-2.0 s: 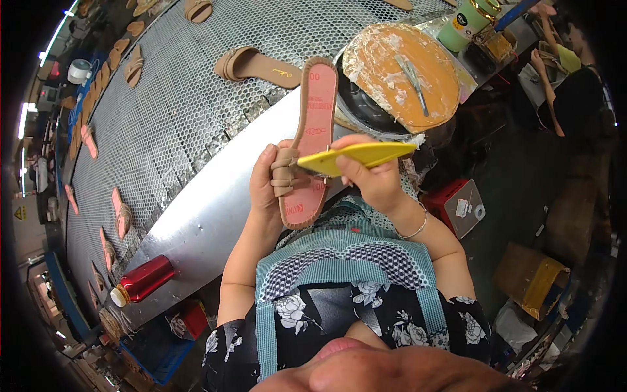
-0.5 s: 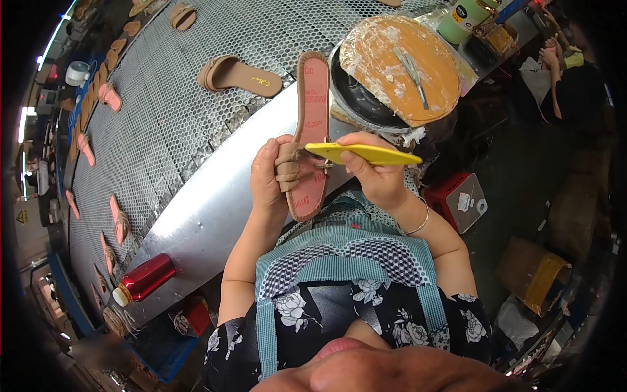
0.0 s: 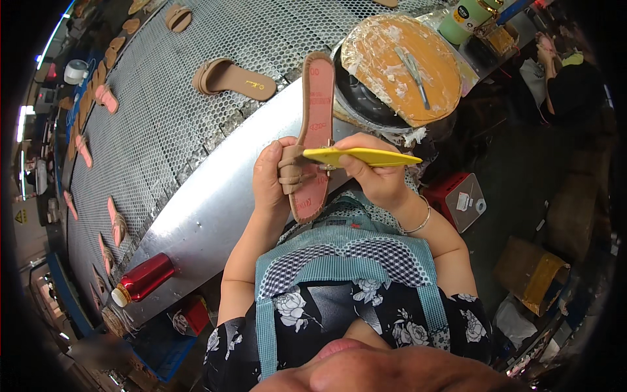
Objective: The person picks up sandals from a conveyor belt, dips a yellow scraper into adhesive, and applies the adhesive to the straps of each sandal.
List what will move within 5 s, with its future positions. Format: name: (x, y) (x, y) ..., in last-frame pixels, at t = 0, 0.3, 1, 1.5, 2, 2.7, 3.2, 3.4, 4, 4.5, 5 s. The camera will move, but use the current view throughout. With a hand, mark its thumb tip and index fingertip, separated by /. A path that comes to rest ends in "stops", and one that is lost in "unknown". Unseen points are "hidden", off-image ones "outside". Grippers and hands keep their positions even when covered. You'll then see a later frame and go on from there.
yellow scraper: (361, 157) (351, 186) (342, 203) (347, 179) (380, 144) (409, 106) (401, 93) (409, 114) (369, 135) (365, 162) (338, 193)
tan sandal with pink underside: (311, 139) (307, 137) (297, 134) (195, 121) (133, 186) stops
tan sandal with pink underside: (234, 80) (234, 80) (234, 80) (234, 80) (234, 80) (198, 87) (259, 149) (252, 140) (315, 169) (315, 169) (312, 162)
left hand: (271, 143)/(294, 142) (266, 141)/(289, 139) (264, 137)/(291, 135) (171, 145)/(185, 133) (112, 190)/(117, 184) (179, 93)/(168, 91) (274, 168)/(242, 138) (262, 146)/(232, 120) (264, 137)/(307, 116) (271, 138)/(304, 116) (266, 132)/(308, 113)
right hand: (339, 165)/(336, 154) (330, 190)/(326, 180) (325, 201)/(315, 192) (330, 183)/(324, 173) (358, 154)/(356, 134) (399, 112)/(396, 100) (392, 106)/(391, 102) (395, 122)/(392, 112) (349, 139)/(346, 120) (340, 161)/(338, 147) (330, 187)/(318, 177)

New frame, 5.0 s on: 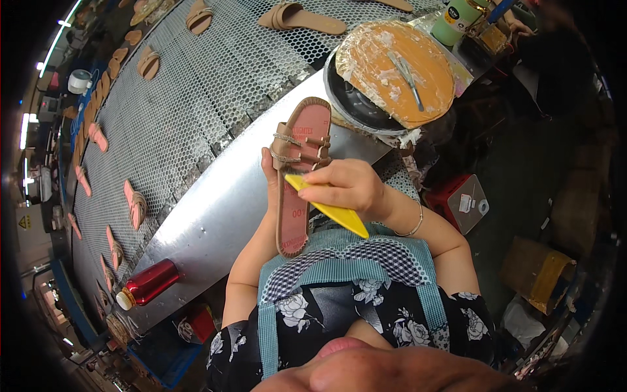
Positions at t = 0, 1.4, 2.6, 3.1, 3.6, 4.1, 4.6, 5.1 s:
yellow scraper: (328, 206) (390, 104) (354, 165) (361, 147) (338, 212) (346, 193) (350, 169) (431, 149)
tan sandal with pink underside: (299, 176) (215, 112) (302, 135) (308, 135) (301, 136) (303, 140) (313, 137) hidden
left hand: (258, 148)/(299, 127) (193, 154)/(209, 131) (269, 144)/(294, 141) (277, 144)/(302, 141) (272, 141)/(293, 139) (271, 142)/(292, 140) (272, 150)/(288, 145) (298, 143)/(307, 138)
right hand: (320, 200)/(306, 190) (386, 112)/(380, 103) (331, 168)/(327, 152) (340, 152)/(334, 138) (329, 206)/(315, 196) (328, 193)/(316, 184) (330, 170)/(325, 159) (416, 151)/(411, 139)

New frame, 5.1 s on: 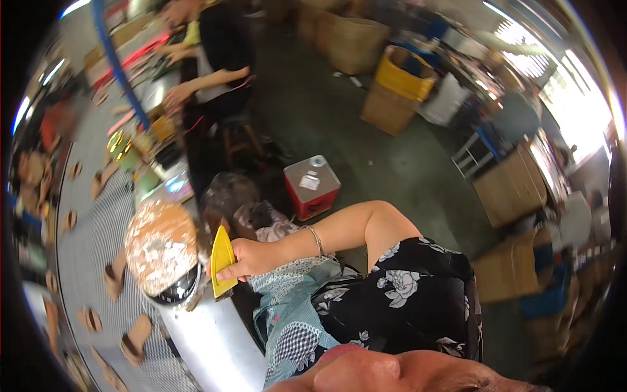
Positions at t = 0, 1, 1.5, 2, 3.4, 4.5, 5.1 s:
yellow scraper: (222, 261) (242, 259) (189, 301) (180, 337) hidden hidden (236, 368)
left hand: (205, 346)/(203, 337) (214, 250)/(239, 229) (189, 279)/(195, 280) (174, 322)/(186, 322) (156, 272)/(151, 280) (197, 159)/(228, 159) (205, 375)/(220, 332)
right hand: (219, 279)/(210, 276) (248, 267)/(228, 255) (297, 273)/(274, 254) (237, 353)/(231, 349) (278, 271)/(286, 265) (226, 306)/(231, 292) (249, 368)/(232, 383)

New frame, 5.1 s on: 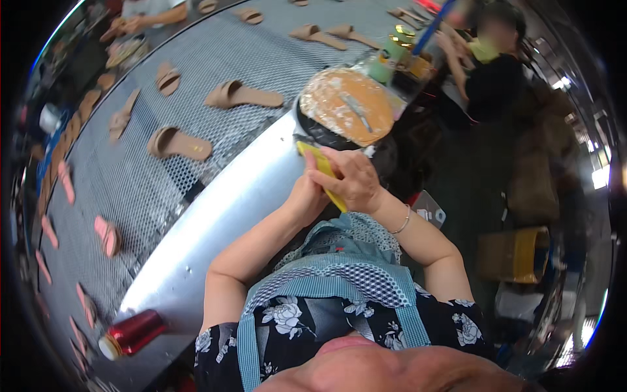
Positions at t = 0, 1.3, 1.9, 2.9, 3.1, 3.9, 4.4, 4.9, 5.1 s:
yellow scraper: (321, 174) (361, 127) (336, 168) (326, 198) (320, 205) (332, 176) (332, 168) (347, 134) (353, 122)
tan sandal with pink underside: (180, 145) (174, 125) (287, 178) (294, 182) (293, 182) (293, 182) (282, 173) (214, 143) (228, 152)
left hand: (302, 149)/(343, 157) (162, 147)/(142, 138) (246, 165)/(281, 153) (256, 164)/(292, 155) (257, 165)/(293, 158) (259, 167)/(289, 158) (246, 165)/(271, 154) (192, 180)/(204, 167) (194, 176)/(208, 166)
right hand: (327, 184)/(314, 171) (355, 124)/(351, 124) (333, 166)/(324, 155) (322, 204)/(313, 191) (314, 203)/(309, 194) (319, 181)/(318, 168) (326, 166)/(322, 159) (345, 135)/(342, 127) (348, 123)/(345, 120)

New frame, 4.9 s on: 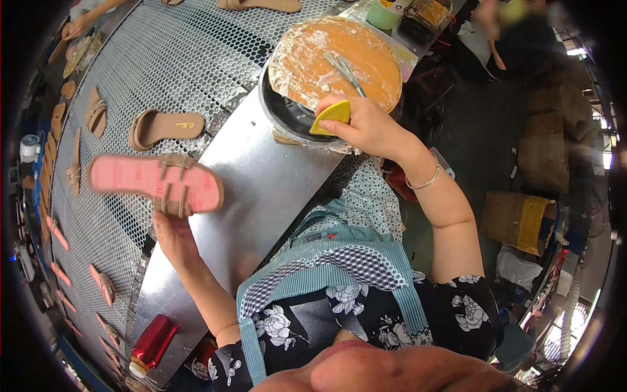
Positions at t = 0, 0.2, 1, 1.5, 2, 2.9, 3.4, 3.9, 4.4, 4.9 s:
yellow scraper: (331, 118) (338, 100) (313, 191) (311, 222) (312, 227) (318, 169) (304, 218) (306, 200) (350, 115) (338, 107)
tan sandal with pink underside: (155, 182) (176, 182) (239, 231) (245, 225) (239, 221) (247, 222) (232, 212) (164, 199) (107, 243) (107, 243)
tan sandal with pink underside: (167, 128) (167, 128) (167, 128) (167, 128) (167, 128) (167, 128) (167, 128) (167, 128) (167, 128) (128, 176)
left hand: (154, 215)/(163, 192) (155, 208)/(167, 188) (224, 183)/(249, 175) (229, 180)/(249, 173) (226, 174)/(244, 168) (237, 179)/(255, 174) (230, 174)/(249, 170) (160, 189)/(180, 178) (89, 258)/(90, 253) (132, 177)/(118, 186)
right hand: (328, 121)/(323, 108) (331, 103)/(327, 98) (301, 198)/(294, 185) (302, 221)/(293, 215) (301, 229)/(289, 223) (309, 173)/(300, 160) (297, 219)/(288, 213) (298, 215)/(290, 208) (347, 119)/(343, 101) (333, 115)/(326, 106)

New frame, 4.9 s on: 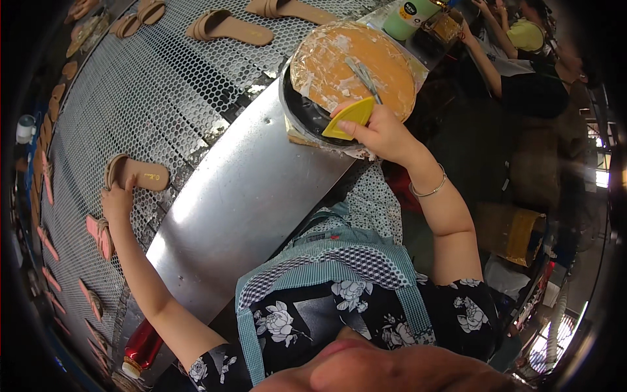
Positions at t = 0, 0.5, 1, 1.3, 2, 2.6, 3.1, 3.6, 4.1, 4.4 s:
yellow scraper: (349, 119) (368, 131) (324, 170) (323, 185) (316, 219) (328, 167) (336, 163) (353, 116) (349, 104) (345, 146)
tan sandal with pink underside: (137, 174) (167, 176) (274, 203) (277, 205) (274, 203) (278, 204) (284, 202) (216, 156) (234, 160) (248, 157)
left hand: (130, 174)/(115, 183) (116, 198)/(123, 145) (228, 176)/(265, 147) (234, 178)/(270, 150) (231, 176)/(268, 147) (234, 179)/(266, 154) (239, 173)/(270, 150) (160, 188)/(175, 165) (161, 186)/(176, 174) (207, 165)/(235, 158)
right hand: (344, 126)/(337, 117) (355, 133)/(347, 124) (316, 174)/(310, 155) (310, 185)/(306, 173) (306, 219)/(296, 213) (314, 173)/(307, 160) (323, 163)/(317, 148) (345, 122)/(339, 111) (342, 108)/(335, 107) (337, 146)/(327, 139)

